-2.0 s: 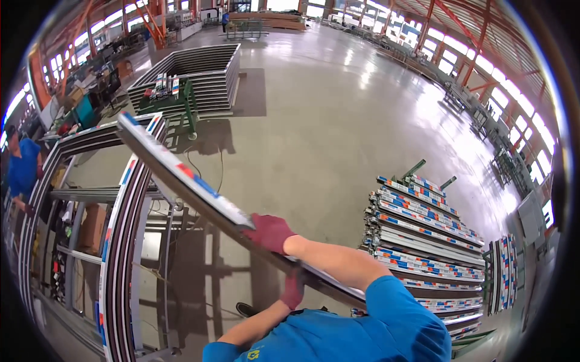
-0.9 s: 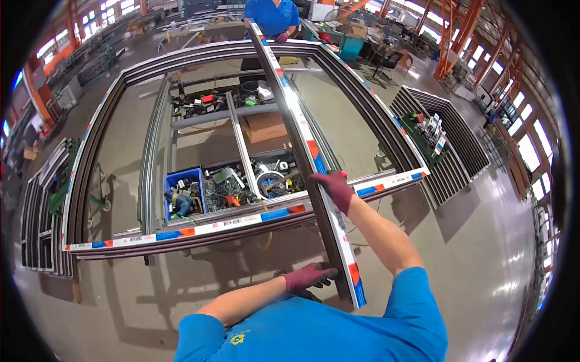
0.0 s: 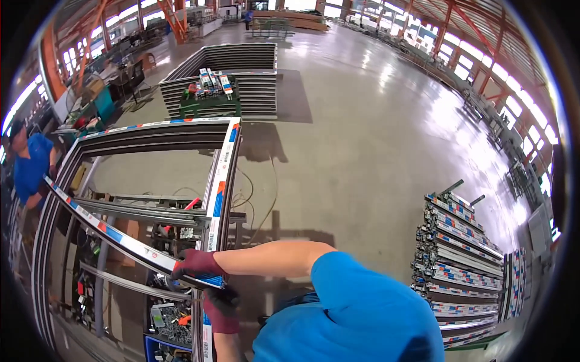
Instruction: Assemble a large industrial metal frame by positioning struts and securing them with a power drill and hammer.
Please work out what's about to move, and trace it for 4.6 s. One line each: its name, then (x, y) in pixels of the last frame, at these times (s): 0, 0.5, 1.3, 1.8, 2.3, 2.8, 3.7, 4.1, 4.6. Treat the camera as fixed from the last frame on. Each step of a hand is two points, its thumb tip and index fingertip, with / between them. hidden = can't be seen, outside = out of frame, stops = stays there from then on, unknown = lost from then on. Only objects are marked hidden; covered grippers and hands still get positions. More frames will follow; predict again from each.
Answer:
long brown strut with printed white film: (113, 236) (116, 211) (115, 190) (134, 197) (138, 192) (136, 195) (131, 214) (141, 214) (139, 215)
left hand: (203, 285)/(217, 284) (203, 259)/(213, 263) (184, 223)/(187, 216) (179, 202)/(180, 204) (176, 201)/(183, 208) (182, 204)/(186, 213) (187, 225)/(188, 229) (193, 223)/(191, 228) (184, 299)/(188, 310)
right hand: (175, 276)/(178, 272) (166, 246)/(173, 242) (168, 213)/(171, 210) (228, 205)/(230, 213) (215, 207)/(204, 195) (213, 210)/(205, 206) (205, 171)/(205, 167) (209, 165)/(206, 162) (289, 197)/(290, 195)

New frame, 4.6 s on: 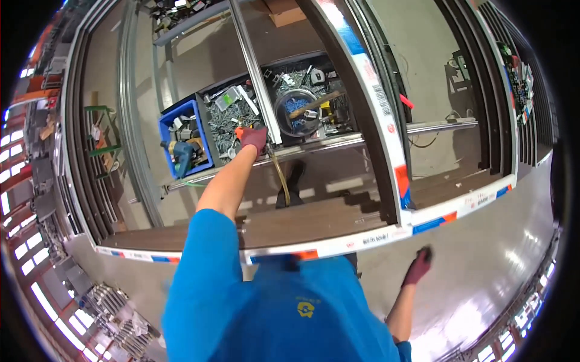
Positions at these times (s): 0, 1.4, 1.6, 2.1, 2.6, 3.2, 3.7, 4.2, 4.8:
black and silver power drill with hose: (251, 136) (342, 198) (346, 210) (355, 245) (365, 290) (367, 306) (372, 300) (395, 288) (386, 273)
blue-coated screw: hidden hidden hidden hidden hidden (380, 277) (379, 267) (420, 246) (398, 243)
left hand: (270, 128)/(258, 133) (289, 107)/(285, 107) (294, 104)/(286, 104) (292, 101)/(287, 102) (288, 94)/(290, 95) (382, 284)/(386, 271) (385, 273)/(385, 264) (375, 231)/(387, 220) (390, 186)/(373, 177)
right hand: (423, 251)/(425, 247) (345, 248)/(345, 243) (348, 271)/(348, 265) (347, 275)/(345, 269) (375, 295)/(364, 281) (359, 323)/(363, 304) (359, 315)/(376, 298) (383, 306)/(394, 287) (377, 289)/(385, 271)

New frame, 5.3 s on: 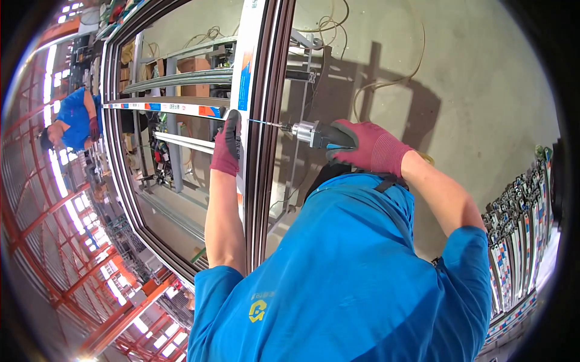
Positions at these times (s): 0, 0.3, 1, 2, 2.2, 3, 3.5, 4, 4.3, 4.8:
black and silver power drill with hose: (324, 137) (319, 134) (308, 131) (309, 128) (337, 137) (324, 166) (329, 156) (328, 139) (323, 134) (323, 125)
left hand: (232, 111)/(241, 116) (233, 114)/(241, 116) (235, 111)/(245, 114) (225, 117)/(245, 121) (210, 138)/(218, 131) (258, 145)/(258, 131) (273, 125)/(276, 117) (277, 115)/(280, 109) (274, 112)/(278, 105) (228, 129)/(227, 124)
right hand: (338, 157)/(335, 131) (333, 156)/(330, 130) (322, 151)/(322, 126) (325, 148)/(325, 125) (349, 162)/(345, 136) (339, 196)/(336, 161) (339, 180)/(337, 159) (340, 160)/(338, 134) (336, 155)/(333, 131) (336, 147)/(332, 118)

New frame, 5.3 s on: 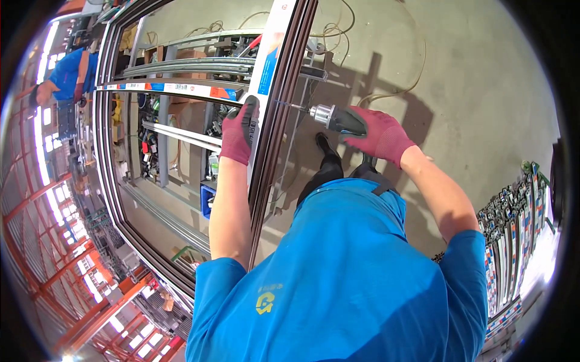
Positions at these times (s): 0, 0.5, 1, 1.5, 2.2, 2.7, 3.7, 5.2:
black and silver power drill with hose: (338, 119) (332, 115) (328, 113) (326, 113) (334, 139) (274, 164) (237, 179) hidden
left hand: (248, 101)/(251, 103) (248, 101)/(250, 104) (249, 101)/(250, 102) (249, 99)/(252, 101) (254, 97)/(260, 100) (274, 153)/(284, 149) (250, 176)/(245, 178) (294, 70)/(264, 72)
right hand: (349, 141)/(349, 109) (345, 138)/(345, 102) (340, 133)/(342, 99) (337, 134)/(337, 101) (338, 154)/(346, 139) (298, 165)/(295, 154) (284, 58)/(289, 52) (266, 70)/(279, 60)

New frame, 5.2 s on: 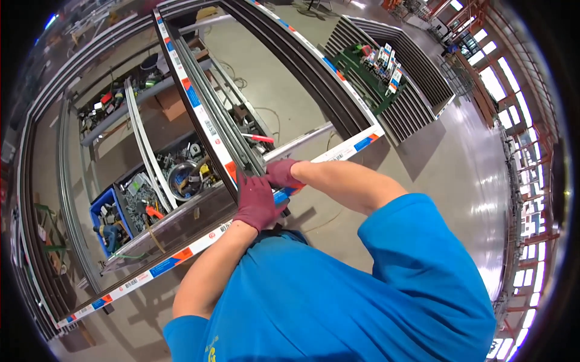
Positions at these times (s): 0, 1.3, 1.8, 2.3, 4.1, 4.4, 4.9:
short white metal spacer bar: (297, 142) (295, 144) (298, 145) (329, 115) (86, 304) (69, 315) (69, 314)
left hand: (285, 204)/(265, 185) (281, 185)/(270, 191) (285, 184)/(266, 189) (272, 169)/(263, 153) (77, 306)/(78, 306) stops
right hand: (264, 182)/(275, 182) (289, 163)/(299, 165) (306, 158)/(314, 162) (292, 129)/(308, 130) (120, 299)/(107, 279) (97, 315)/(81, 297) (132, 291)/(115, 271)

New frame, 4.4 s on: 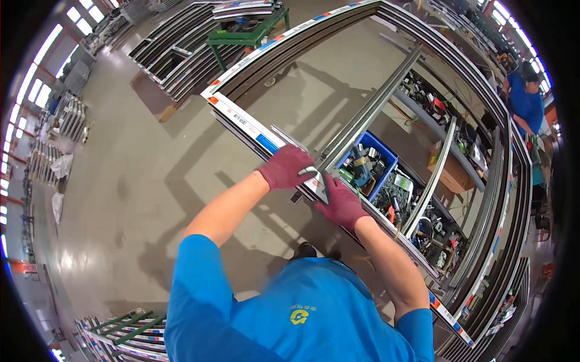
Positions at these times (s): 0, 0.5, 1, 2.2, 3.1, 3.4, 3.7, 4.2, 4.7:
wooden-handled hammer: hidden hidden (439, 233) (422, 239) (401, 187) (366, 221) (332, 217) (402, 243) (397, 195)
short white metal spacer bar: (267, 138) (270, 137) (286, 142) (271, 138) (271, 127) stops
small metal profile block: hidden hidden hidden hidden (384, 177) (324, 134) (326, 155) (330, 189) (327, 191)
left hand: (311, 173)/(308, 164) (304, 166)/(302, 160) (279, 161)/(284, 150) (274, 151)/(270, 152) (388, 167)/(386, 161) (330, 127)/(327, 130) (330, 147)/(330, 149) (332, 189)/(328, 189) (325, 190)/(325, 188)
right hand: (318, 207)/(327, 174) (387, 263)/(404, 242) (429, 254)/(436, 252) (417, 246)/(423, 241) (401, 182)/(400, 183) (380, 202)/(370, 203) (347, 200)/(335, 202) (409, 225)/(396, 222) (397, 197)/(390, 197)

